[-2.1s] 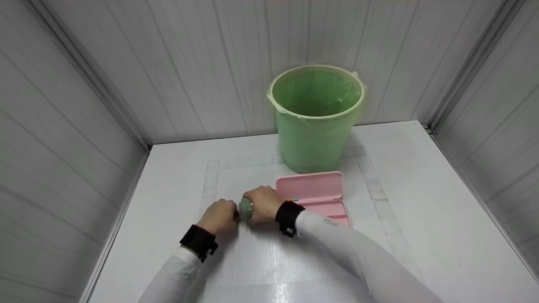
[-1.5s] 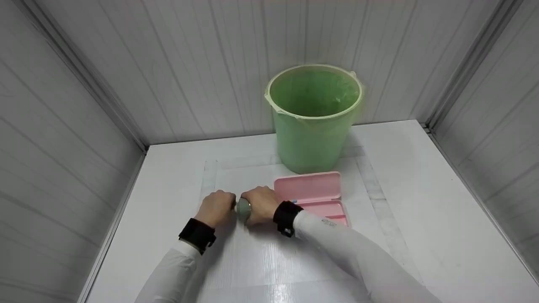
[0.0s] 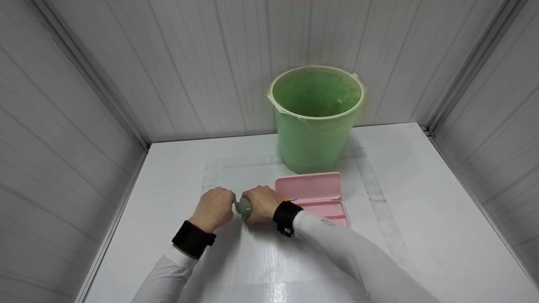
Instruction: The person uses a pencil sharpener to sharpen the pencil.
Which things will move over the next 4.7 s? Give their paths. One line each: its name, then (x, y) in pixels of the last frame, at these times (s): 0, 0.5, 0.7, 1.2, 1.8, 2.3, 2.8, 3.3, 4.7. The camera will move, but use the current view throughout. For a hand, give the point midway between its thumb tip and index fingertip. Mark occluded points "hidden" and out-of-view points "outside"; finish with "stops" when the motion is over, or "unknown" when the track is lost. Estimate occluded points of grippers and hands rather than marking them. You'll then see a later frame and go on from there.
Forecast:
left hand: (224, 205) (223, 213) (225, 220) (228, 223) (229, 223) (228, 214) (229, 208) (227, 200) (221, 208)

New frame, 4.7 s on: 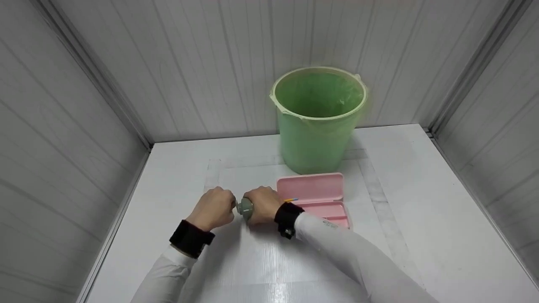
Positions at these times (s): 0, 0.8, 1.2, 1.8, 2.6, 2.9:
left hand: (223, 207) (228, 223) (230, 224) (230, 222) (232, 203) (231, 200)

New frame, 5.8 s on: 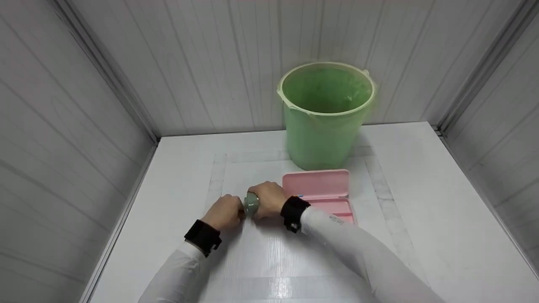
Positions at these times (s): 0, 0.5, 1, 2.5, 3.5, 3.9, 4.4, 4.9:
left hand: (237, 215) (236, 204) (237, 197) (230, 216) (237, 216) (238, 216) (237, 206) (237, 193)

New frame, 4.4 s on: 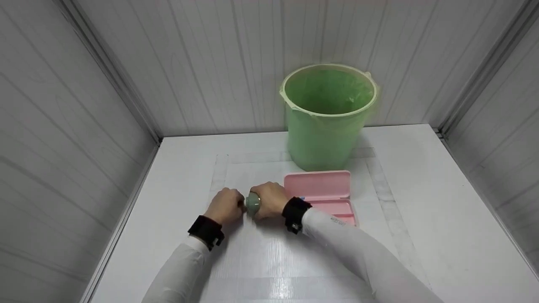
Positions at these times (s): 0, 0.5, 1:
left hand: (239, 207) (239, 193) (238, 193)

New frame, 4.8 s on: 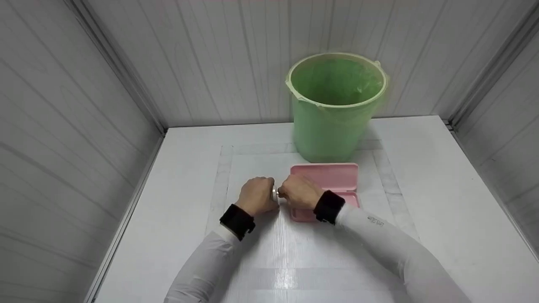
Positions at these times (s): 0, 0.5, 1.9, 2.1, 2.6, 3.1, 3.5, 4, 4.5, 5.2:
yellow pencil: (282, 194) (283, 195) (282, 194) (283, 193) (283, 193) (283, 194) (288, 192) (307, 188) (310, 183) (321, 194)
right hand: (283, 195) (282, 196) (281, 196) (280, 196) (280, 196) (282, 196) (288, 196) (304, 192) (307, 187) (323, 195)

